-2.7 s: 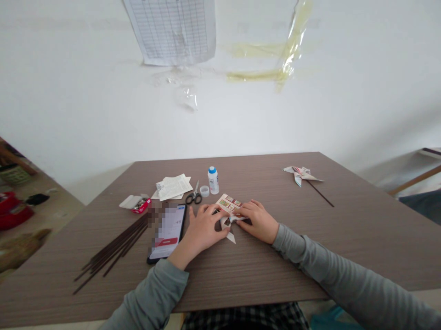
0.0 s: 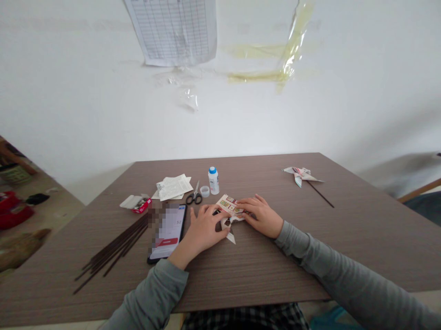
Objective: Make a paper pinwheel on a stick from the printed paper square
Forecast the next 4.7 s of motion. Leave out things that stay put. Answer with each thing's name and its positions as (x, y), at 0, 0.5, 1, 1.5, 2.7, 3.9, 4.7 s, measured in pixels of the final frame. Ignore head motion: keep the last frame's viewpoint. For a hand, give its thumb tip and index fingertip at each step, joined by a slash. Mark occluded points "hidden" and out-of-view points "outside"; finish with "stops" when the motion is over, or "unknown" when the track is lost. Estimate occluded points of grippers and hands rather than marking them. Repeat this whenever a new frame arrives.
white glue bottle with blue top: (214, 181) (214, 181) (214, 181) (214, 181) (211, 182) (242, 186) (245, 188)
left hand: (226, 229)/(229, 218) (225, 229)/(230, 214) (214, 218)/(221, 206) (224, 220)/(227, 210) (217, 226)/(222, 215) (220, 227)/(223, 218) (220, 227)/(225, 213)
right hand: (241, 214)/(232, 210) (239, 218)/(231, 216) (246, 215)/(235, 214) (239, 220)/(229, 217) (207, 188)/(208, 177) (238, 190)/(244, 178) (248, 192)/(236, 189)

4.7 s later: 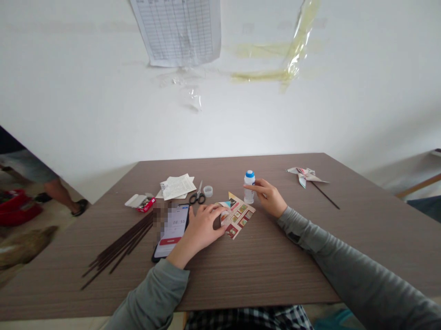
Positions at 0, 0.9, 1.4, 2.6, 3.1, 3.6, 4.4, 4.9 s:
white glue bottle with blue top: (249, 187) (253, 185) (244, 195) (264, 182) (255, 181) (246, 181) (220, 179) (217, 181)
right hand: (252, 191)/(240, 188) (243, 194)/(252, 198) (235, 205)/(243, 205) (250, 185)/(250, 179) (253, 188)/(249, 174) (245, 186)/(237, 177) (218, 183)/(212, 184) (218, 186)/(208, 184)

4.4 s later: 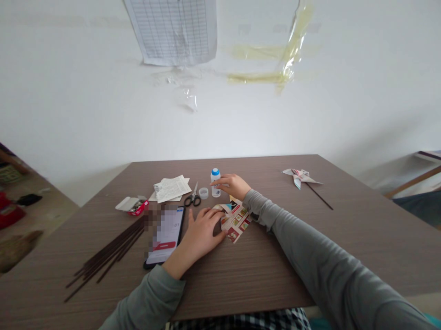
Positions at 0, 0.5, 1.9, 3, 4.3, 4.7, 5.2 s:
right hand: (214, 186)/(208, 187) (214, 190)/(204, 188) (234, 232)/(242, 232) (241, 222)/(231, 225) (239, 221)/(232, 222) stops

